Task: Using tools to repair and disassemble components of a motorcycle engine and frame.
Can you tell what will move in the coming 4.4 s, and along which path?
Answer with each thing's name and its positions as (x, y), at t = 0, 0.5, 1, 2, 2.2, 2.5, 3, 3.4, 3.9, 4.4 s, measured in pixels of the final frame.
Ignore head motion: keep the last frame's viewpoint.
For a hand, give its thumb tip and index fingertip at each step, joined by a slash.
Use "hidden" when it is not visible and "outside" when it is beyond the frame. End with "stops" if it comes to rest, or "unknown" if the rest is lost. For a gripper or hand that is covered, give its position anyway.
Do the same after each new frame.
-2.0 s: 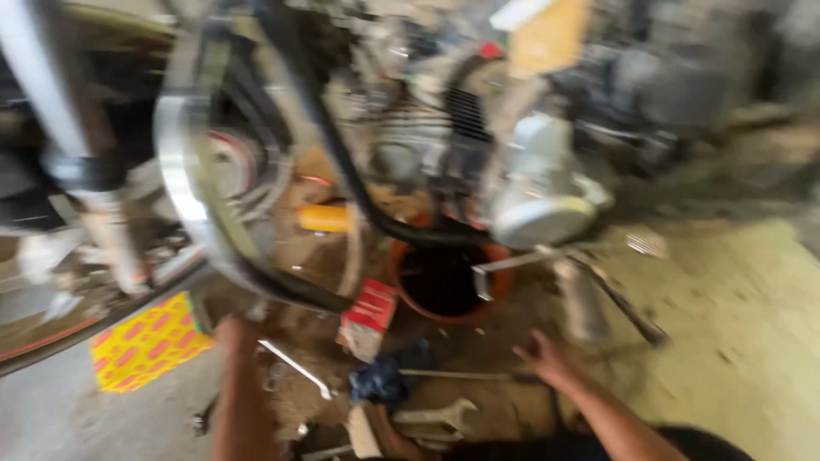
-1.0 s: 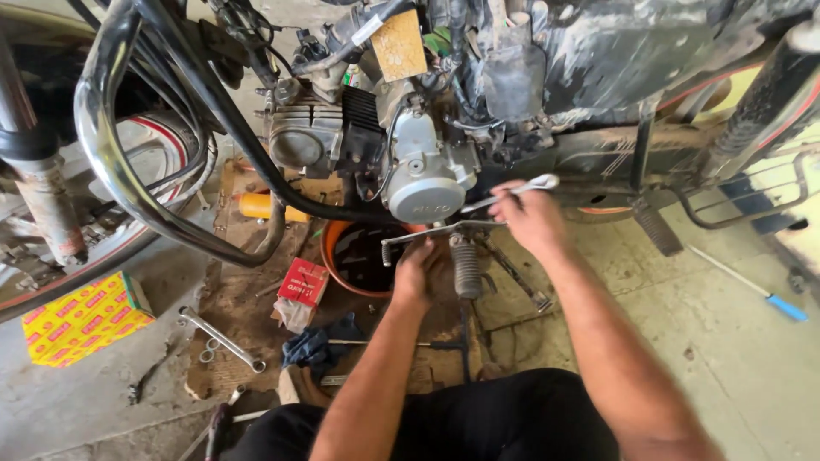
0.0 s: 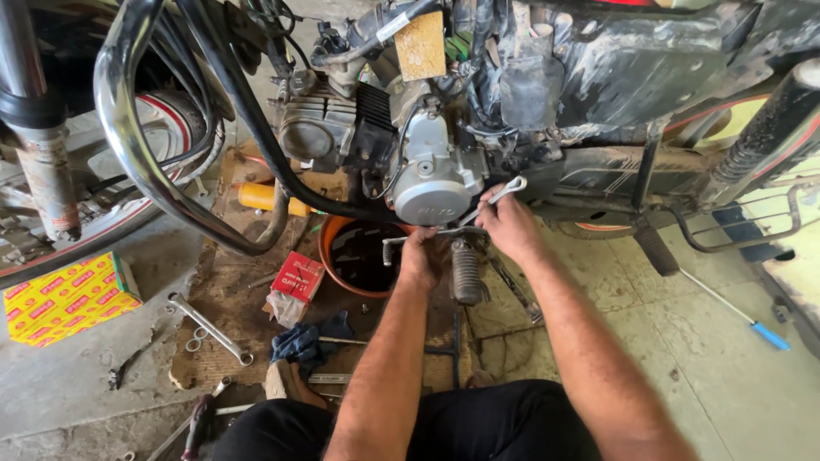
long silver ring spanner: (487, 206) (488, 206) (481, 211) (476, 214) (483, 202) (478, 195) (482, 191) (477, 223) (484, 199) (479, 196)
right hand: (483, 205)/(486, 201) (485, 204)/(490, 200) (499, 201)/(495, 196) (482, 209)/(483, 206) (483, 196)/(487, 194) (498, 176)/(500, 166) (500, 159)/(506, 169) (494, 219)/(501, 210) (483, 191)/(487, 198) (495, 158)/(500, 177)

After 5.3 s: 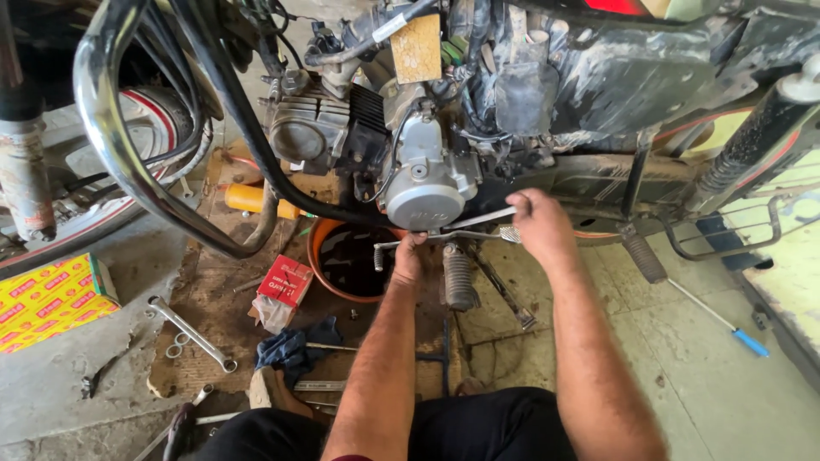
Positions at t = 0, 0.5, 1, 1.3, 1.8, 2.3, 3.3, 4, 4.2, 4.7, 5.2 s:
long silver ring spanner: (480, 219) (478, 195) (476, 204) (477, 202) (477, 225) (477, 198) (479, 208) (470, 226) (480, 215) (474, 210) (473, 195)
right hand: (515, 197)/(511, 195) (496, 163)/(490, 170) (494, 174)/(487, 178) (497, 177)/(492, 179) (489, 217)/(500, 210) (485, 180)/(498, 169) (506, 185)/(498, 199) (497, 206)/(488, 216) (513, 195)/(501, 205) (494, 194)/(487, 206) (493, 162)/(486, 176)

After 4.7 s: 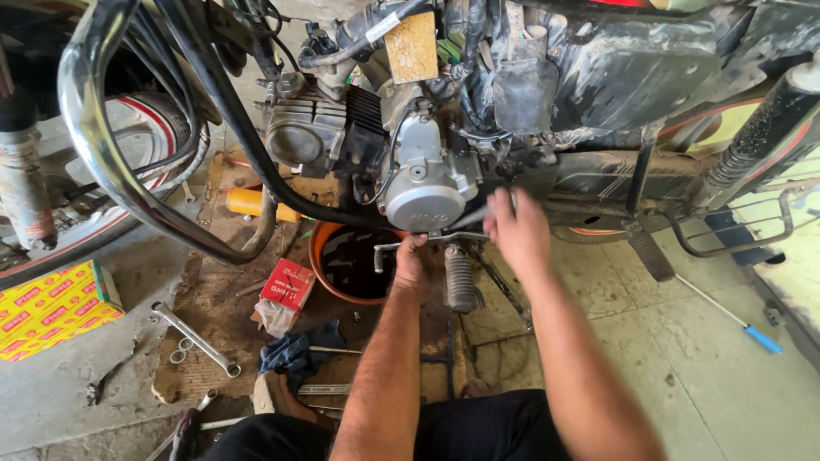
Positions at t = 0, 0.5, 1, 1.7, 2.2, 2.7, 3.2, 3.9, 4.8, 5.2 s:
long silver ring spanner: (475, 215) (474, 200) (480, 223) (483, 220) (470, 218) (484, 215) (474, 238) (477, 204) (547, 262) (565, 265)
left hand: (421, 238)/(433, 222) (423, 239)/(434, 223) (424, 240)/(436, 225) (424, 241)/(436, 225) (421, 238)/(434, 225) (422, 239)/(433, 225) (422, 241)/(434, 226) (422, 240)/(432, 228) (441, 245)/(439, 233) (443, 239)/(443, 233)
right hand: (496, 199)/(489, 211) (493, 167)/(487, 181) (512, 200)/(503, 208) (513, 195)/(504, 208) (486, 198)/(485, 211) (477, 211)/(483, 211) (470, 234)/(471, 230) (472, 203)/(480, 208) (548, 259)/(543, 252) (573, 265)/(572, 259)

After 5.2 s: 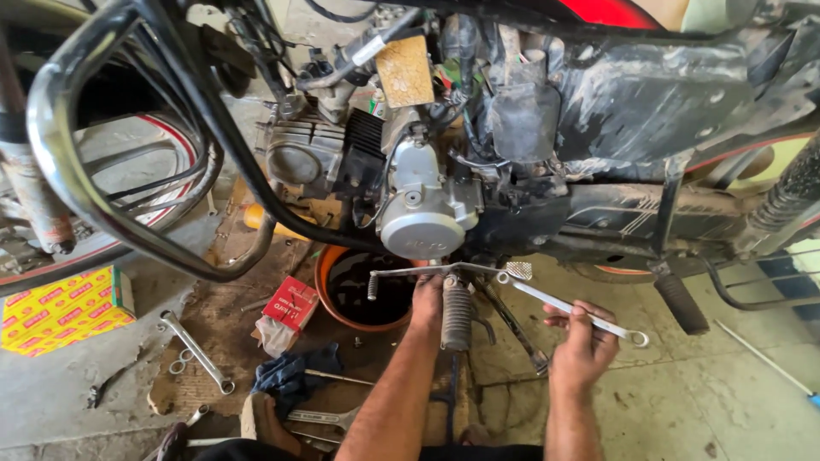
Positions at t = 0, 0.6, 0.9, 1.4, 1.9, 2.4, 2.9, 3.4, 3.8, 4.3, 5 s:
long silver ring spanner: (573, 309) (485, 230) (483, 227) (481, 244) (487, 244) (486, 228) (483, 257) (492, 231) (490, 230) (493, 246) (492, 227)
left hand: (445, 269)/(446, 262) (437, 272)/(450, 271) (437, 277)/(446, 261) (439, 286)/(449, 260) (426, 267)/(438, 257) (423, 262)/(438, 260) (422, 261)/(437, 252) (424, 263)/(435, 257) (425, 263)/(433, 257) (428, 263)/(437, 256) (429, 268)/(439, 260)
right hand: (582, 309)/(580, 302) (477, 230)/(486, 228) (479, 224)/(488, 223) (467, 245)/(476, 241) (473, 244)/(484, 238) (469, 243)/(482, 232) (459, 255)/(468, 250) (468, 244)/(482, 234) (457, 248)/(466, 239) (469, 250)/(476, 246) (465, 246)/(474, 239)

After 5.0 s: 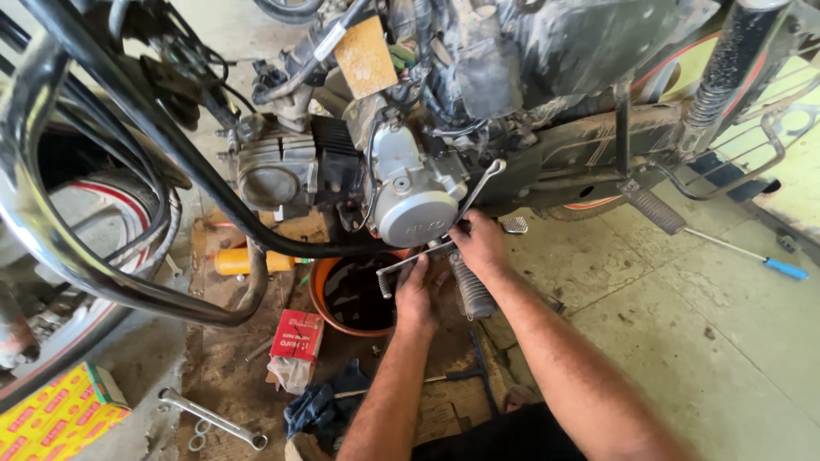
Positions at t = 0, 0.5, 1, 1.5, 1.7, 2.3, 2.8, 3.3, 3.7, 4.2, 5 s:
long silver ring spanner: (469, 200) (471, 225) (464, 201) (475, 221) (473, 204) (465, 233) (465, 201) (475, 211) (463, 212) (475, 201) (479, 221)
left hand: (423, 257)/(428, 247) (418, 271)/(416, 256) (380, 318)/(366, 304) (377, 319)/(364, 305) stops
right hand: (449, 226)/(455, 217) (449, 233)/(456, 224) (448, 225)/(457, 216) (455, 231)/(461, 224) (456, 227)/(464, 217) (452, 240)/(455, 233) (451, 234)/(457, 229) (454, 228)/(461, 222) (448, 230)/(451, 226) (457, 227)/(461, 224) (455, 233)/(461, 227)

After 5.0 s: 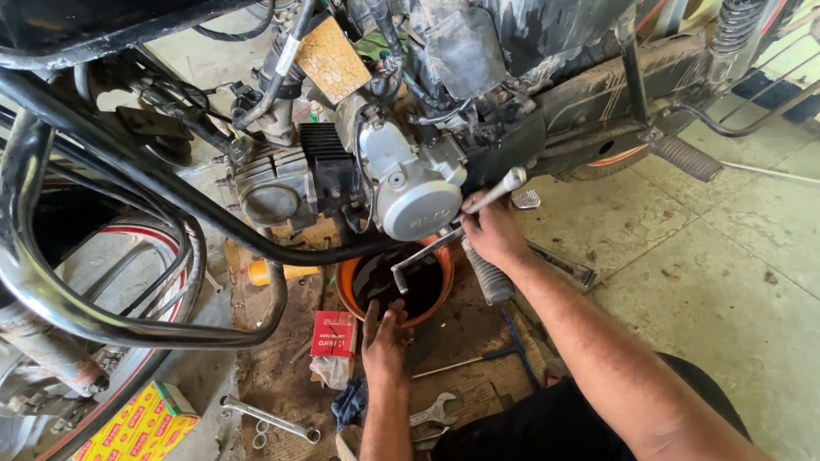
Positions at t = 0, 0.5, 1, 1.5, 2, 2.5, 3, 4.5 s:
long silver ring spanner: (484, 201) (472, 194) (478, 197) (472, 189) (479, 214) (496, 226) (566, 227) (567, 228)
left hand: (386, 313)/(373, 302) (385, 313)/(371, 301) (387, 313)/(373, 300) (388, 312)/(374, 300) (395, 312)/(378, 299) (450, 246)/(443, 235) (455, 238)/(446, 228) (459, 239)/(447, 222)
right hand: (462, 218)/(466, 210) (457, 219)/(464, 211) (462, 213)/(472, 203) (459, 215)/(465, 201) (457, 223)/(465, 216) (476, 211)/(476, 205) (523, 203)/(514, 198) (524, 202)/(514, 196)

